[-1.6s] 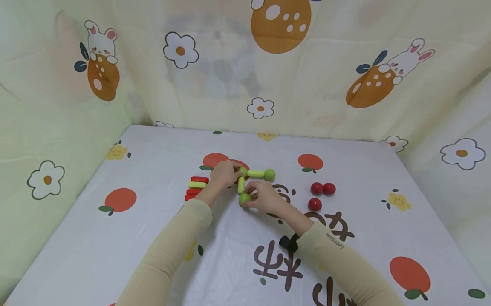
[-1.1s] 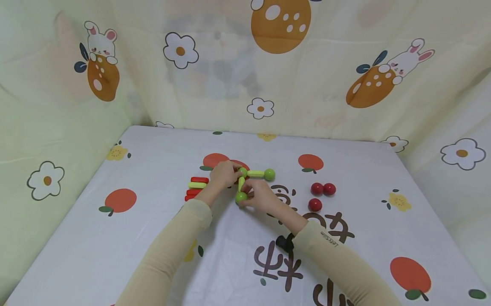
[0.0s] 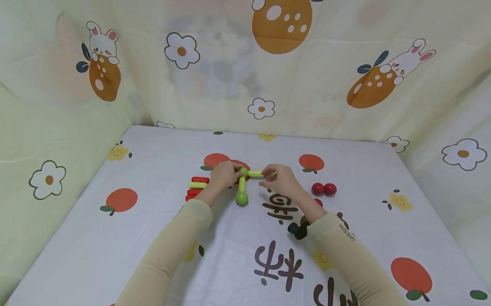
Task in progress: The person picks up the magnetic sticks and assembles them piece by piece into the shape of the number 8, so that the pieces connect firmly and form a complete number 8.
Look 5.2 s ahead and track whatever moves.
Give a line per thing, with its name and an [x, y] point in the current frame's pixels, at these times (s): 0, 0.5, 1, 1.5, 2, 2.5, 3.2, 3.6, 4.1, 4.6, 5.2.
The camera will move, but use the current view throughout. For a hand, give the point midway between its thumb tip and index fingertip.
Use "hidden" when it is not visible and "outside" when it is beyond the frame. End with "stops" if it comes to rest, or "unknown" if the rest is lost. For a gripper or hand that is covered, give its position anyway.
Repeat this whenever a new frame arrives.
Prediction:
light green magnetic stick: [198, 184] [198, 184] [198, 184] [198, 184] [198, 184] [198, 184] [198, 184] [199, 186] [200, 183] [210, 180] [237, 185]
left hand: [252, 169] [252, 169] [252, 170] [252, 170] [250, 168] [217, 176] [203, 182] [204, 184] [205, 183] [217, 181] [243, 188]
right hand: [268, 178] [279, 170] stops

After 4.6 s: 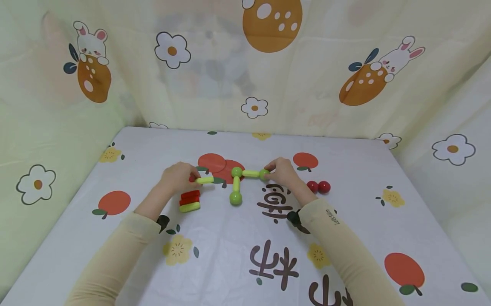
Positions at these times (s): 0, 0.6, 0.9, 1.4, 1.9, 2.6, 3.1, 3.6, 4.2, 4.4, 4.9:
light green magnetic stick: [204, 180] [231, 185] [245, 190] [251, 195] [252, 197] stops
left hand: [211, 181] [237, 188] [249, 192] [254, 196] [256, 197] [253, 197] stops
right hand: [271, 172] [271, 172] [271, 172] [271, 172] [271, 172] [271, 171] [277, 166] [290, 168] [309, 188] [315, 193] [314, 200]

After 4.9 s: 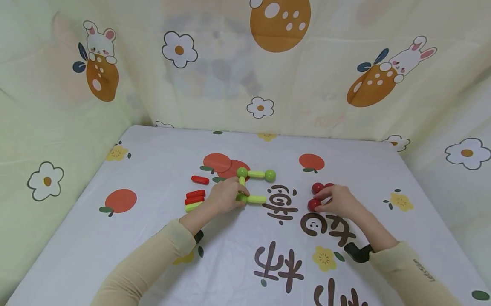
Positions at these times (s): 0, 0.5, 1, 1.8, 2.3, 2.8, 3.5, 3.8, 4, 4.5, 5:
red magnetic ball: [314, 205] [302, 205] [286, 202] [272, 200] stops
left hand: [256, 199] [256, 199] [256, 199] [255, 199] [255, 199] [252, 192] [217, 176] [215, 177] stops
right hand: [319, 202] [309, 202] [293, 200] [281, 198] stops

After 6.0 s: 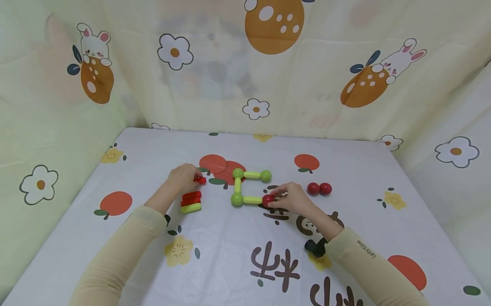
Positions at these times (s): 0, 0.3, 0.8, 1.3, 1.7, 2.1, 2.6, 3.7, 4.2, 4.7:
red magnetic stick: [199, 179] [204, 178] [212, 183] [222, 206] [229, 217] [234, 216] stops
left hand: [211, 180] [216, 179] [224, 183] [233, 202] [239, 211] [242, 210] [243, 209] [232, 197] [210, 202] [200, 204]

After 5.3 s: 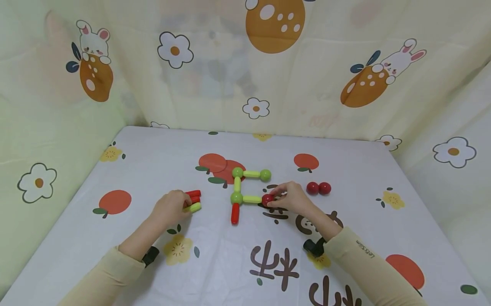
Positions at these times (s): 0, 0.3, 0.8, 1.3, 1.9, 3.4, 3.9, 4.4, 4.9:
light green magnetic stick: [192, 207] [196, 208] [220, 193] [247, 177] [259, 181] [266, 185] stops
left hand: [201, 208] [204, 208] [229, 193] [255, 180] [267, 181] [273, 188] [268, 181] [233, 170] [205, 189]

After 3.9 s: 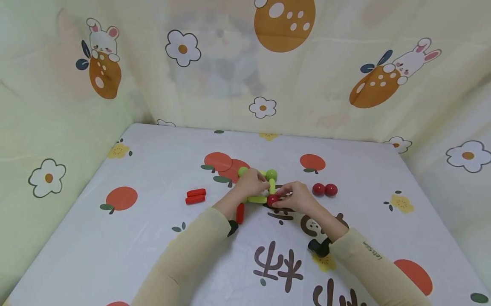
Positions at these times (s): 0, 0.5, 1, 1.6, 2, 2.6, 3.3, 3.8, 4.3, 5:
red magnetic stick: [196, 192] [196, 192] [196, 192] [198, 193] [198, 190] [204, 190] [230, 208] [261, 218] [267, 221] [273, 219]
left hand: [274, 182] [239, 169] [211, 188] [208, 190] [209, 188] [216, 188] [242, 204] [269, 214] [275, 218] [281, 216]

